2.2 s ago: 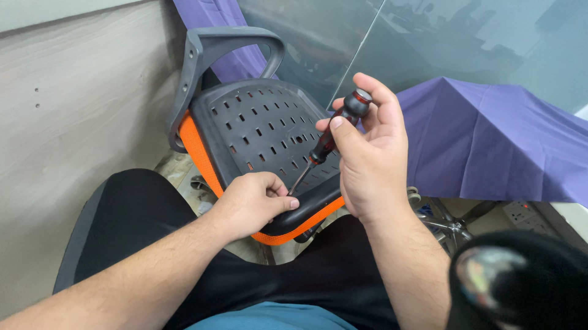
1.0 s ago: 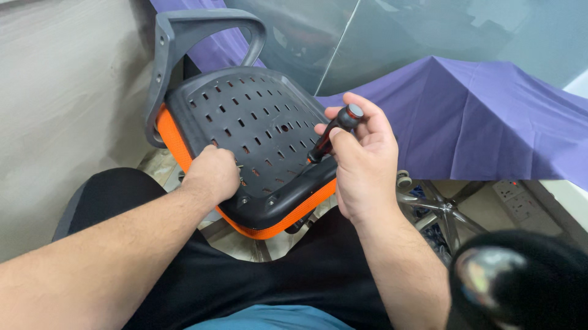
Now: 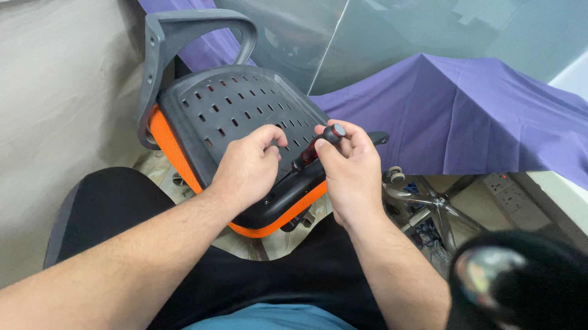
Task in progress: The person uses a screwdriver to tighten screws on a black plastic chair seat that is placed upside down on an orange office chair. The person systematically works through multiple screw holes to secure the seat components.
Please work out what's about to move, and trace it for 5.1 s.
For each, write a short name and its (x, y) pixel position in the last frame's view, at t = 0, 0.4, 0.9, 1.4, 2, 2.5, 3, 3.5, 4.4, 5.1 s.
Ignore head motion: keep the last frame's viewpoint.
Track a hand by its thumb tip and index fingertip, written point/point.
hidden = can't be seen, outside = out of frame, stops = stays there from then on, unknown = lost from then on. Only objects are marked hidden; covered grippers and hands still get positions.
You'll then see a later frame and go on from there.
black and red screwdriver: (310, 154) (306, 151) (323, 138) (320, 130) (330, 129) (333, 136) (332, 140) (321, 147) (306, 152) (308, 152)
black plastic chair seat with armrests: (248, 128) (247, 128) (250, 120) (257, 102) (265, 105) (262, 101) (271, 104) (270, 117) (268, 124) (269, 113)
orange office chair: (246, 226) (260, 224) (280, 200) (277, 184) (265, 182) (267, 189) (264, 190) (247, 186) (243, 208) (229, 199)
left hand: (272, 153)/(281, 149) (297, 175)/(295, 149) (287, 174)/(279, 148) (298, 152)/(287, 140) (254, 137)/(252, 129) (301, 151)/(297, 146) (283, 149)/(285, 146) (226, 132)/(233, 123) (255, 170)/(248, 154) (268, 163)/(269, 161)
right hand: (322, 143)/(328, 123) (318, 138)/(325, 125) (340, 127)/(352, 110) (332, 131)/(343, 110) (341, 129)/(354, 109) (345, 130)/(357, 113) (345, 131)/(355, 114) (336, 135)/(343, 118) (319, 140)/(327, 123) (326, 140)/(332, 124)

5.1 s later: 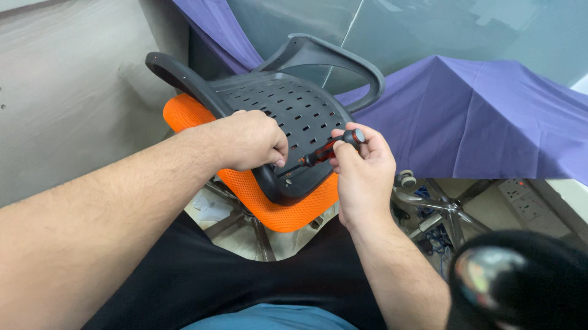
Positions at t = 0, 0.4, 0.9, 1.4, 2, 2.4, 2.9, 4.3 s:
black and red screwdriver: (322, 154) (323, 154) (318, 152) (331, 140) (338, 129) (337, 127) (337, 128) (324, 120)
black plastic chair seat with armrests: (283, 115) (281, 113) (276, 114) (278, 117) (275, 122) (274, 120) (274, 121) (265, 117)
left hand: (281, 164)/(282, 162) (281, 170)/(278, 165) (278, 176)/(277, 175) (279, 173)/(277, 165) (282, 177)/(262, 174) (277, 179)/(263, 178) (269, 179)/(273, 181) (304, 159)/(294, 143)
right hand: (340, 142)/(346, 125) (341, 141)/(347, 124) (335, 141)/(341, 123) (352, 123)/(360, 107) (371, 100)/(376, 87) (369, 97)/(373, 84) (367, 99)/(372, 87) (342, 78)/(351, 53)

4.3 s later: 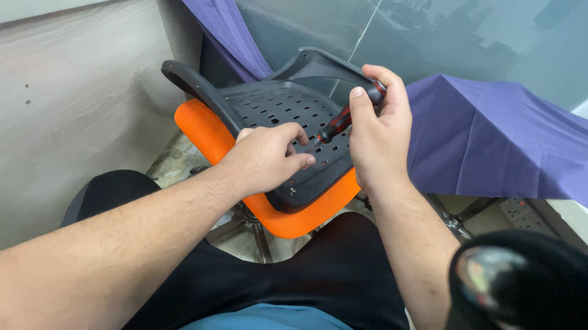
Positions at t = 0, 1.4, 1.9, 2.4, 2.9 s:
black and red screwdriver: (334, 126) (324, 113) (318, 113) (320, 117) (318, 121)
left hand: (313, 163)/(303, 148) (314, 135)/(316, 124) (311, 132)/(317, 126) (311, 137)/(310, 132) (309, 132)/(315, 136)
right hand: (354, 87)/(364, 64) (343, 84)/(350, 49) (345, 81)/(346, 55) (337, 81)/(345, 52) (355, 86)/(340, 71)

